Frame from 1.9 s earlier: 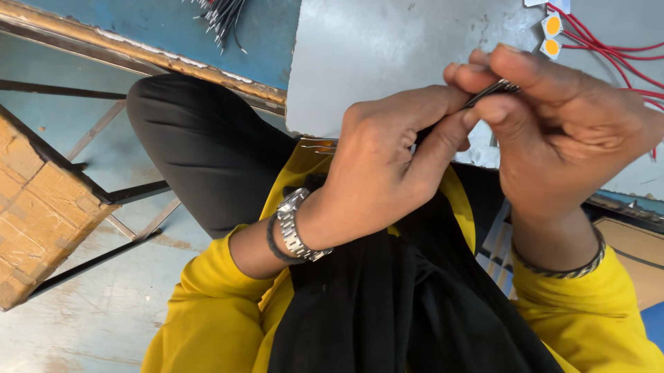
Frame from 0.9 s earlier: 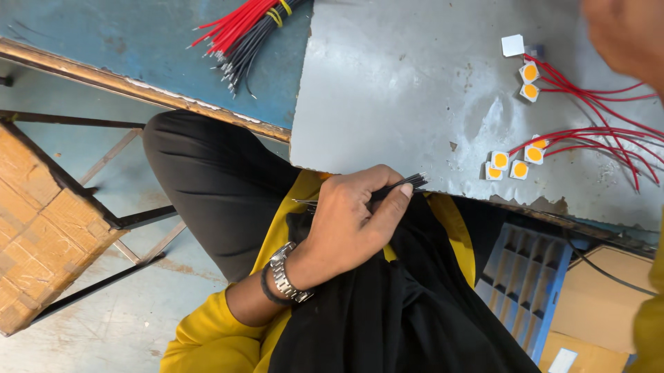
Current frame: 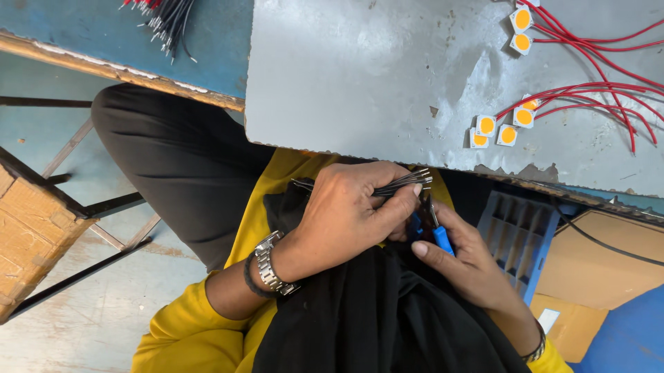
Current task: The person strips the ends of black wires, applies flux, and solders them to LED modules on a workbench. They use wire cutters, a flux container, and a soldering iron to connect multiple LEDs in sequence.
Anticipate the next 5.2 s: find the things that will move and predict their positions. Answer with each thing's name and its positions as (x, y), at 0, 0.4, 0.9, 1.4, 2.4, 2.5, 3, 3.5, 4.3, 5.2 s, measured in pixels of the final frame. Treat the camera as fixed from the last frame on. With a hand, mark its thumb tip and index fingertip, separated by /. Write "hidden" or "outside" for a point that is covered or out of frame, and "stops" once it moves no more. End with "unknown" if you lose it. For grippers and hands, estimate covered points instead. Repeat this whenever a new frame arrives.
small bunch of black wires: (376, 192) (374, 189) (370, 190) (372, 189) (372, 190) (369, 190) (368, 196) (361, 201) (352, 194) (356, 192)
blue-handled wire cutters: (433, 226) (431, 221) (426, 218) (431, 217) (428, 217) (426, 216) (426, 221) (419, 227) (413, 220) (418, 217)
left hand: (413, 187)/(410, 191) (409, 185)/(412, 185) (404, 187)/(406, 186) (408, 186)/(406, 183) (411, 188)/(414, 191) (407, 187)/(411, 192) (405, 194)/(412, 194) (400, 201)/(400, 195) (386, 194)/(390, 184) (388, 192)/(391, 186)
right hand: (415, 247)/(404, 214) (410, 239)/(405, 212) (407, 235)/(402, 219) (409, 234)/(403, 218) (409, 237)/(401, 222) (407, 236)/(399, 221) (407, 240)/(401, 228) (401, 243)/(394, 226) (398, 239)/(385, 214) (402, 236)/(393, 216)

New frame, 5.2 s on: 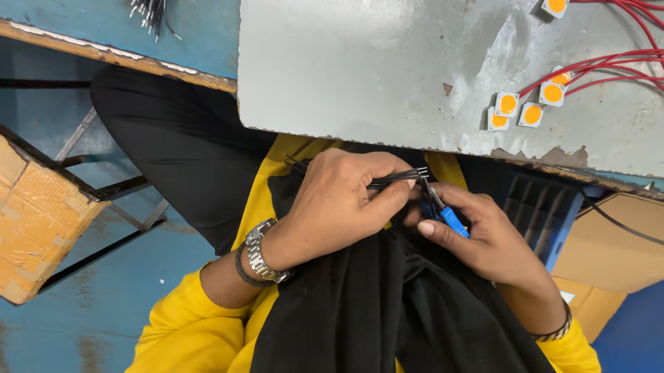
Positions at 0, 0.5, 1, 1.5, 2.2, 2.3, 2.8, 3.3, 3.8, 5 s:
small bunch of black wires: (370, 183) (377, 183) (373, 181) (377, 180) (379, 188) (373, 186) (385, 192) (377, 186) stops
blue-handled wire cutters: (439, 208) (446, 210) (442, 211) (443, 211) (455, 193) (459, 215) (450, 209) (492, 211) (477, 210) (490, 205)
left hand: (406, 183)/(409, 176) (411, 186)/(413, 180) (410, 184)/(410, 182) (414, 181)/(417, 180) (414, 188)/(421, 182) (411, 187)/(416, 180) (420, 191)/(428, 188) (413, 185)/(417, 181) (412, 189)/(417, 181) (413, 190)/(418, 181)
right hand: (421, 229)/(412, 206) (427, 231)/(420, 214) (428, 234)/(415, 215) (426, 231)/(413, 208) (450, 198)/(432, 175) (448, 212)/(422, 187) (467, 217)/(441, 183) (482, 223)/(480, 186) (495, 218)/(459, 194) (519, 213)/(473, 198)

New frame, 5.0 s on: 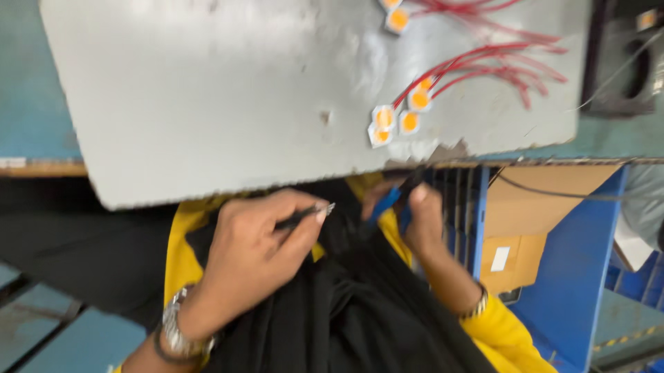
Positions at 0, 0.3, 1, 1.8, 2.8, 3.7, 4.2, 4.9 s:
small bunch of black wires: (282, 223) (287, 229) (291, 225) (292, 218) (295, 217) (296, 213) (272, 222) (272, 221)
blue-handled wire cutters: (400, 198) (392, 229) (366, 225) (364, 217) (364, 216) (362, 214) (342, 215) (354, 213)
left hand: (318, 214)/(321, 202) (322, 220)/(324, 209) (329, 212)/(332, 200) (326, 207)/(330, 207) (324, 207)/(328, 200) (322, 206)/(328, 199) (297, 213)/(305, 204) (306, 212)/(299, 189)
right hand: (423, 201)/(387, 194) (418, 231)/(374, 219) (381, 232)/(358, 216) (375, 226)/(350, 217) (368, 222)/(347, 209) (367, 220)/(346, 215) (347, 221)/(329, 220) (363, 214)/(337, 214)

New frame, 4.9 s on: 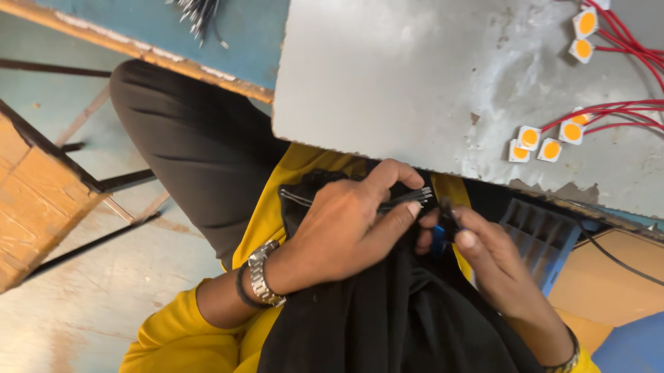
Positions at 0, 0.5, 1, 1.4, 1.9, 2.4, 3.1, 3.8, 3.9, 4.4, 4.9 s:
small bunch of black wires: (376, 206) (410, 204) (412, 205) (410, 207) (410, 207) (411, 208) (411, 208) (409, 209) (410, 209) (410, 207) (418, 215)
blue-handled wire cutters: (444, 228) (463, 225) (459, 227) (461, 228) (461, 230) (462, 230) (459, 229) (461, 229) (461, 229) (460, 228) (457, 235)
left hand: (411, 209)/(410, 187) (449, 199)/(447, 194) (453, 203)/(453, 192) (450, 204)/(453, 195) (449, 205)/(454, 195) (450, 206)/(455, 196) (451, 206)/(457, 199) (448, 207)/(454, 200) (449, 207)/(456, 199) (450, 203)/(457, 195) (452, 213)/(459, 195)
right hand: (456, 231)/(424, 223) (474, 233)/(441, 221) (470, 237)/(439, 223) (470, 238)/(441, 227) (471, 240)/(439, 228) (473, 241)/(440, 228) (474, 242)/(439, 229) (472, 239)/(440, 226) (472, 239)/(440, 226) (471, 236)/(439, 230) (470, 246)/(441, 232)

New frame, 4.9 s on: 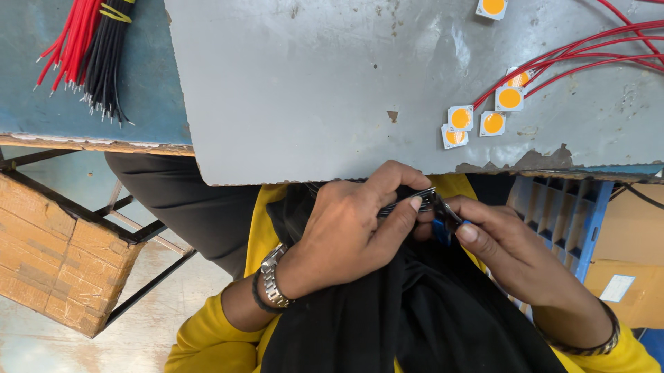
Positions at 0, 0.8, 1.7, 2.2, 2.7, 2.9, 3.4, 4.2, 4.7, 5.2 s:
small bunch of black wires: (381, 212) (383, 209) (387, 210) (386, 210) (362, 214) (355, 210) (248, 203) (332, 201) (385, 222) (422, 210)
blue-handled wire cutters: (444, 218) (447, 211) (445, 210) (443, 208) (446, 219) (528, 232) (579, 236) hidden hidden hidden
left hand: (414, 203)/(418, 183) (414, 199)/(417, 181) (417, 197)/(415, 186) (414, 198)/(413, 185) (395, 202)/(397, 193) (388, 202)/(388, 202) (278, 185)/(293, 189) (360, 189)/(365, 210) (403, 235)/(405, 219) (440, 220)/(449, 212)
right hand: (457, 227)/(430, 216) (457, 220)/(429, 211) (453, 219)/(429, 206) (452, 220)/(428, 209) (461, 232)/(433, 225) (492, 253)/(473, 224) (543, 253)/(532, 220) outside (427, 249)/(430, 204) (471, 206)/(463, 195)

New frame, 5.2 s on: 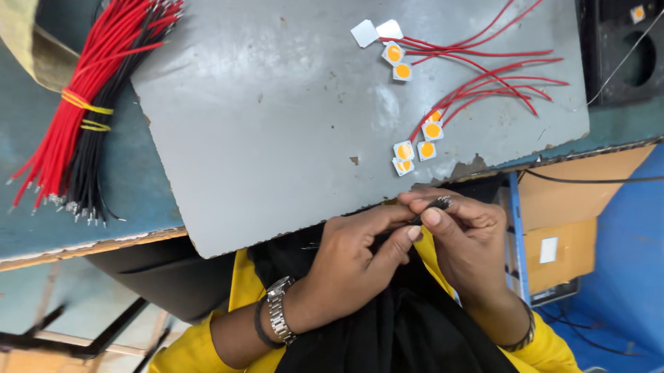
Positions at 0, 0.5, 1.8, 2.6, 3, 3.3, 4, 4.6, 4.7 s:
small bunch of black wires: (392, 228) (412, 234) (242, 236) (262, 222) (262, 217) (263, 217) (386, 248) (398, 239) (391, 248)
left hand: (411, 232)/(414, 223) (438, 236)/(438, 219) (274, 210)/(271, 207) (287, 195)/(285, 207) (286, 190)/(285, 201) (286, 193)/(286, 200) (418, 236)/(414, 231) (431, 234)/(423, 241) (424, 246)/(412, 254)
right hand: (427, 214)/(418, 207) (442, 218)/(458, 194) (393, 202)/(391, 168) (409, 185)/(379, 181) (398, 200)/(375, 198) (389, 216)/(368, 182) (531, 225)/(450, 181) (512, 229)/(446, 195) (519, 225)/(469, 201)

